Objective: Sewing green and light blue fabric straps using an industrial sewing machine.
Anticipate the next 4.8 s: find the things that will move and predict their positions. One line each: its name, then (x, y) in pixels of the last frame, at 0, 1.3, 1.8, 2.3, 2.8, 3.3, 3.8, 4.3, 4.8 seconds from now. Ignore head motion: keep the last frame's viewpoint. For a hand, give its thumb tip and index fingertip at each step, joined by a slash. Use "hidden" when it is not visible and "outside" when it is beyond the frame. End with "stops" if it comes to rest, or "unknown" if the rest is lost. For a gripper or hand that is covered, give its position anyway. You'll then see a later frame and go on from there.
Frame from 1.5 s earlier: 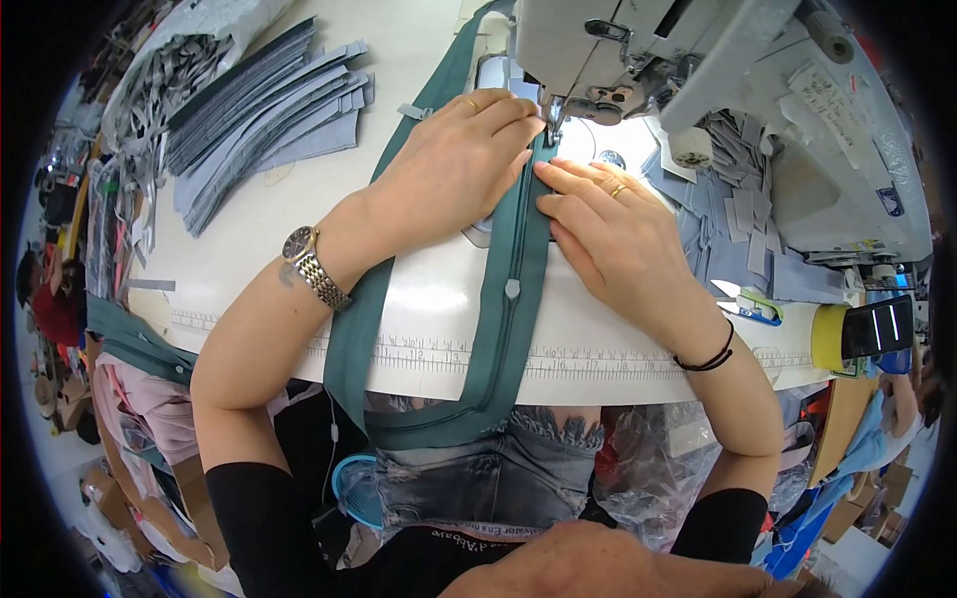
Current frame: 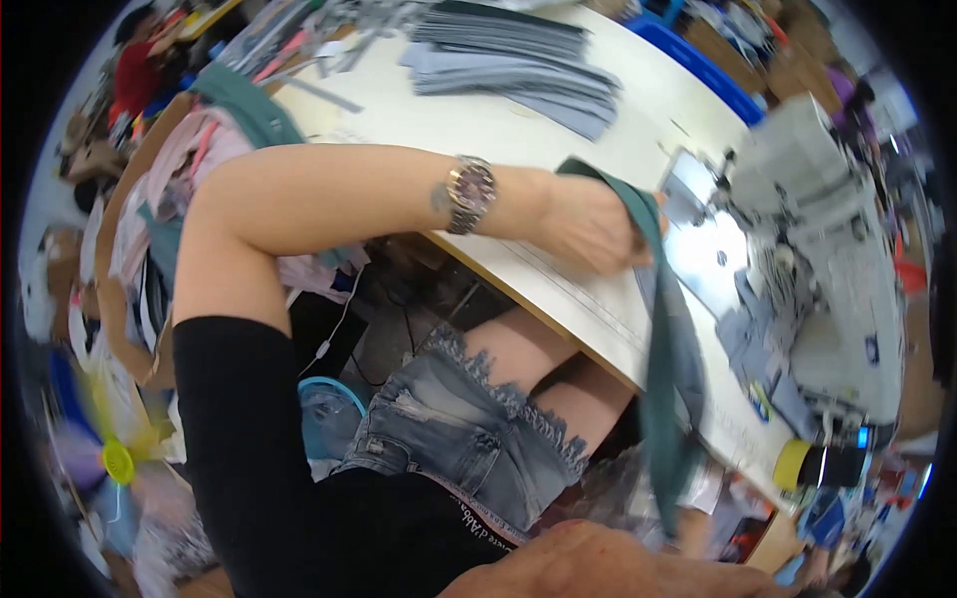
green and light blue zippered strap: (662, 321) (587, 282) (605, 278) (615, 269) (614, 267) (629, 262) (632, 293) (624, 291) (572, 237)
left hand: (610, 239)/(643, 229) (637, 256)/(658, 223) (644, 262)/(676, 227) (655, 241)/(683, 213) (647, 263)/(685, 231) (634, 198)/(656, 174) (650, 246)/(677, 228) (667, 222)/(676, 195) (659, 170)/(655, 160)
right hand: (689, 536)/(703, 518) (612, 452)/(607, 436) (586, 471)/(568, 439) (676, 302)/(678, 282) (684, 299)/(688, 259) (671, 305)/(672, 285) (685, 293)/(686, 253) (675, 285)/(678, 246) (672, 297)/(669, 275)

